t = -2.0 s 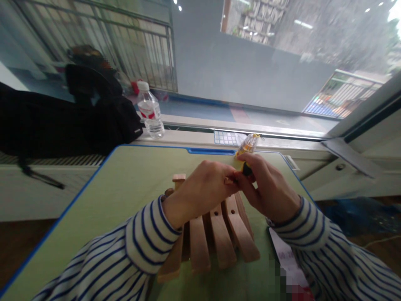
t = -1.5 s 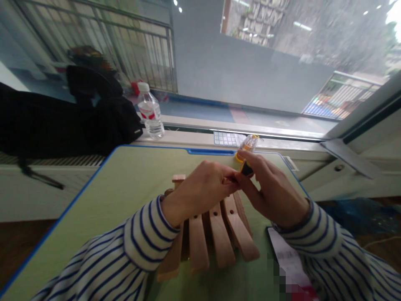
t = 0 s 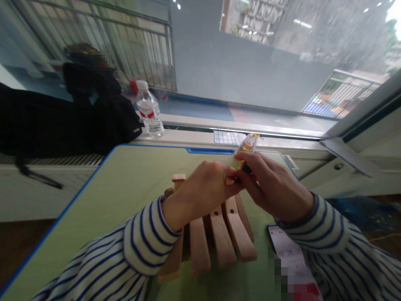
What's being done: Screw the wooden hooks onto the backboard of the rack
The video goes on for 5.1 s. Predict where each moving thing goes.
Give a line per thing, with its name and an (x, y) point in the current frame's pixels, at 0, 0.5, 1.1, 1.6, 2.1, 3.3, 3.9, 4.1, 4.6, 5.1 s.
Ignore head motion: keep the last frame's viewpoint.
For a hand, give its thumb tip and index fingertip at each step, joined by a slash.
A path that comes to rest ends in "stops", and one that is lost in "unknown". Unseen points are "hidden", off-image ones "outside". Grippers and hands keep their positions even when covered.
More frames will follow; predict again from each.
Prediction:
right hand: (241, 175)/(235, 161) (240, 175)/(237, 157) (243, 175)/(239, 158) (244, 175)/(240, 158) (244, 176)/(239, 159) (245, 177)/(241, 156) (248, 177)/(243, 156) (246, 177)/(242, 159) stops

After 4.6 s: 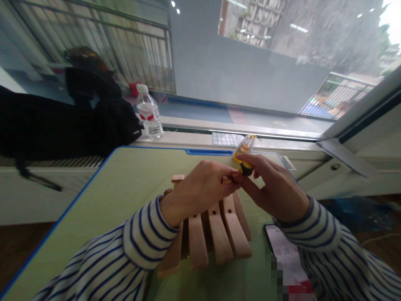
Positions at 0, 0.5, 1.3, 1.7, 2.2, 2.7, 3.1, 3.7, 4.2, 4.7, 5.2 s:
left hand: (241, 183)/(241, 186) (241, 184)/(239, 185) (240, 183)/(238, 185) (236, 183)/(236, 187) (241, 183)/(237, 185) (234, 184)/(235, 187) (237, 183)/(236, 187) (241, 185)/(238, 186) (234, 185)/(233, 190) (237, 185)/(238, 187) (237, 186)/(235, 190)

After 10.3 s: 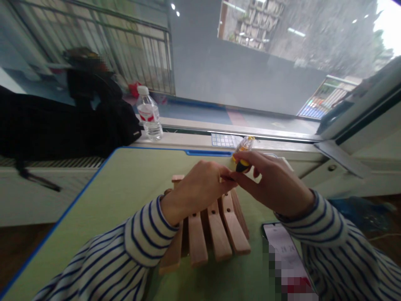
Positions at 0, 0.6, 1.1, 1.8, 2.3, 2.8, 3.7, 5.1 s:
right hand: (236, 174)/(234, 159) (231, 175)/(231, 164) (234, 175)/(233, 165) stops

